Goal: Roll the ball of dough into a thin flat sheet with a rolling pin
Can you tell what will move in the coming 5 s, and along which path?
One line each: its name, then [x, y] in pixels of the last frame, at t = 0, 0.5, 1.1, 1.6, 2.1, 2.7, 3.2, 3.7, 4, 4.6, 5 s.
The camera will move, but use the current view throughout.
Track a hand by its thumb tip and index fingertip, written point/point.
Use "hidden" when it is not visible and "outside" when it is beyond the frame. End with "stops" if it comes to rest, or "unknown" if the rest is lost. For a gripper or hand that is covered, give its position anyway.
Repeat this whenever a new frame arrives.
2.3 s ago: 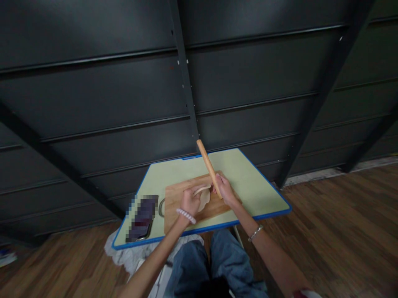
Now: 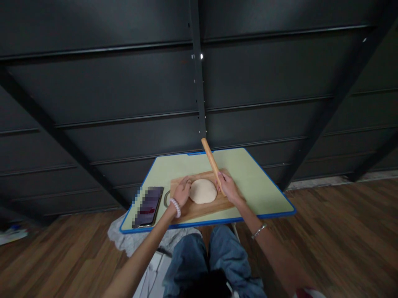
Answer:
wooden rolling pin: [215, 166] [201, 187] [203, 189] [204, 180] [204, 181] [206, 188] [204, 197] [204, 187] [201, 181] [201, 179] [204, 183]
left hand: [190, 181]/[191, 177] [189, 181]/[191, 170] [195, 193]/[189, 183] [196, 174]/[190, 169] [193, 175]/[190, 168] [193, 186]/[192, 177] [190, 203]/[187, 191] [194, 184]/[190, 178] [192, 174]/[187, 173] [188, 173]/[186, 170] [192, 179]/[189, 173]
right hand: [218, 173]/[216, 180] [212, 196]/[211, 188] [216, 188]/[213, 178] [209, 168]/[210, 163] [212, 169]/[214, 167] [220, 193]/[220, 181] [224, 207]/[220, 198] [212, 181]/[214, 172] [205, 168]/[206, 163] [206, 167]/[206, 164] [214, 178]/[213, 174]

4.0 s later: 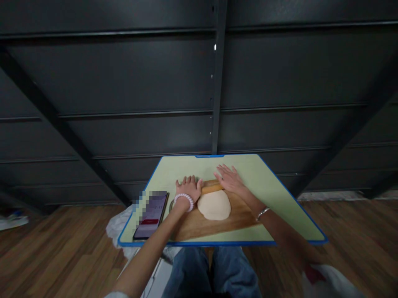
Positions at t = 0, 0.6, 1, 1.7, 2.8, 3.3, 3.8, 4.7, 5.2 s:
wooden rolling pin: [211, 189] [211, 187] [215, 193] [213, 205] [206, 187] [207, 198] [211, 207] [213, 209] [208, 199]
left hand: [201, 180]/[195, 178] [197, 180]/[194, 175] [202, 187]/[198, 179] [207, 225]/[201, 207] [194, 183]/[189, 176] [203, 202]/[195, 190] [210, 224]/[206, 204] [215, 203]/[208, 190] [213, 181]/[206, 185]
right hand: [216, 175]/[217, 169] [216, 173]/[216, 170] [227, 188]/[225, 183] [232, 200]/[222, 193] [207, 177]/[206, 174] [221, 197]/[214, 189] [225, 202]/[222, 195] [221, 204]/[219, 191] [215, 184]/[212, 177]

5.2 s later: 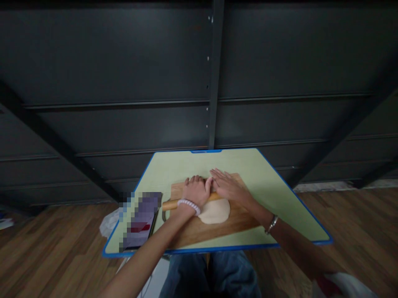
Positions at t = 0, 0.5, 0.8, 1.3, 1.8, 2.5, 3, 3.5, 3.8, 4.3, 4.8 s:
wooden rolling pin: [205, 199] [207, 193] [208, 200] [211, 214] [216, 225] [216, 219] [223, 206] [227, 202] [222, 208] [217, 216] [227, 205]
left hand: [211, 179]/[203, 183] [207, 176]/[201, 177] [210, 189]/[203, 178] [215, 213]/[206, 195] [213, 235]/[216, 214] [211, 233]/[212, 212] [226, 198]/[227, 186] [230, 195]/[229, 185] [220, 203]/[223, 189] [215, 220]/[216, 200] [229, 200]/[226, 185]
right hand: [213, 182]/[210, 174] [211, 177]/[210, 173] [216, 192]/[210, 183] [224, 215]/[211, 203] [230, 227]/[220, 217] [233, 231]/[227, 222] [233, 213]/[232, 198] [237, 202]/[235, 191] [230, 221]/[234, 204] [226, 235]/[228, 214] [236, 206]/[237, 194]

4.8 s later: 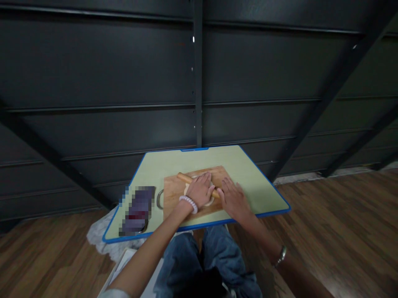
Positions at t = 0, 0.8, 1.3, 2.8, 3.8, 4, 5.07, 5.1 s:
wooden rolling pin: [213, 191] [214, 183] [214, 188] [197, 192] [192, 183] [194, 186] stops
left hand: [214, 187]/[212, 176] [216, 175]/[216, 169] [214, 184]/[214, 175] [202, 206]/[191, 190] [187, 180]/[187, 175] [189, 186]/[192, 179] [198, 190]/[197, 181] [198, 188]/[197, 180]
right hand: [219, 190]/[221, 181] [224, 168]/[222, 169] [220, 184]/[219, 178] [201, 187]/[195, 177] [193, 175]/[193, 168] [198, 177]/[197, 172] [200, 187]/[197, 178] [199, 186]/[197, 177]

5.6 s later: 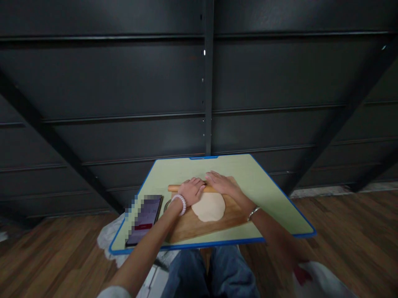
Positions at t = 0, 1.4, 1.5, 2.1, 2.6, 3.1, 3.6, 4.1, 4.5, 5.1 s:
wooden rolling pin: [206, 189] [206, 189] [207, 189] [227, 170] [229, 175] [232, 175] [231, 175] [233, 176] [233, 176] [237, 177]
flat round of dough: [208, 205] [208, 205] [208, 205] [208, 205] [208, 205] [211, 201] [212, 197] [208, 186] [211, 174] [209, 201]
left hand: [204, 187]/[204, 186] [213, 223]/[214, 199] [214, 224]/[214, 200] [213, 215]/[213, 204] [212, 215]/[216, 203] [211, 207]/[212, 198] [213, 198]/[213, 191] [203, 174]/[209, 177] [191, 165]/[203, 161] [203, 194]/[204, 188]
right hand: [207, 179]/[205, 179] [209, 195]/[209, 188] [210, 196]/[209, 191] [229, 172]/[226, 179] [233, 175]/[228, 183] [236, 175]/[230, 181] [234, 175]/[230, 183] [235, 175]/[231, 182] [236, 176]/[232, 181] [238, 176]/[234, 179]

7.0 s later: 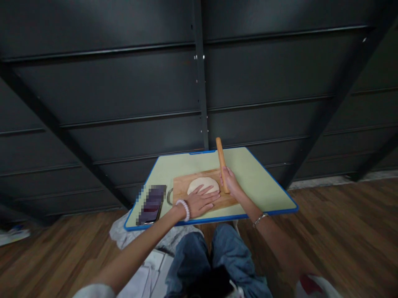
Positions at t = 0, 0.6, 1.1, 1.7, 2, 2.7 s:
wooden rolling pin: [223, 165] [220, 165] [206, 191] [207, 186] [206, 182] [205, 179]
left hand: [212, 205]/[220, 196] [205, 201]/[211, 189] [196, 189]/[198, 181] [201, 187]/[196, 181] [201, 177]/[196, 173] [193, 169]/[190, 164]
right hand: [223, 167]/[222, 173] [221, 167]/[221, 174] [214, 197]/[209, 188] [209, 187]/[211, 174] [207, 177]/[209, 168] [211, 166]/[214, 163]

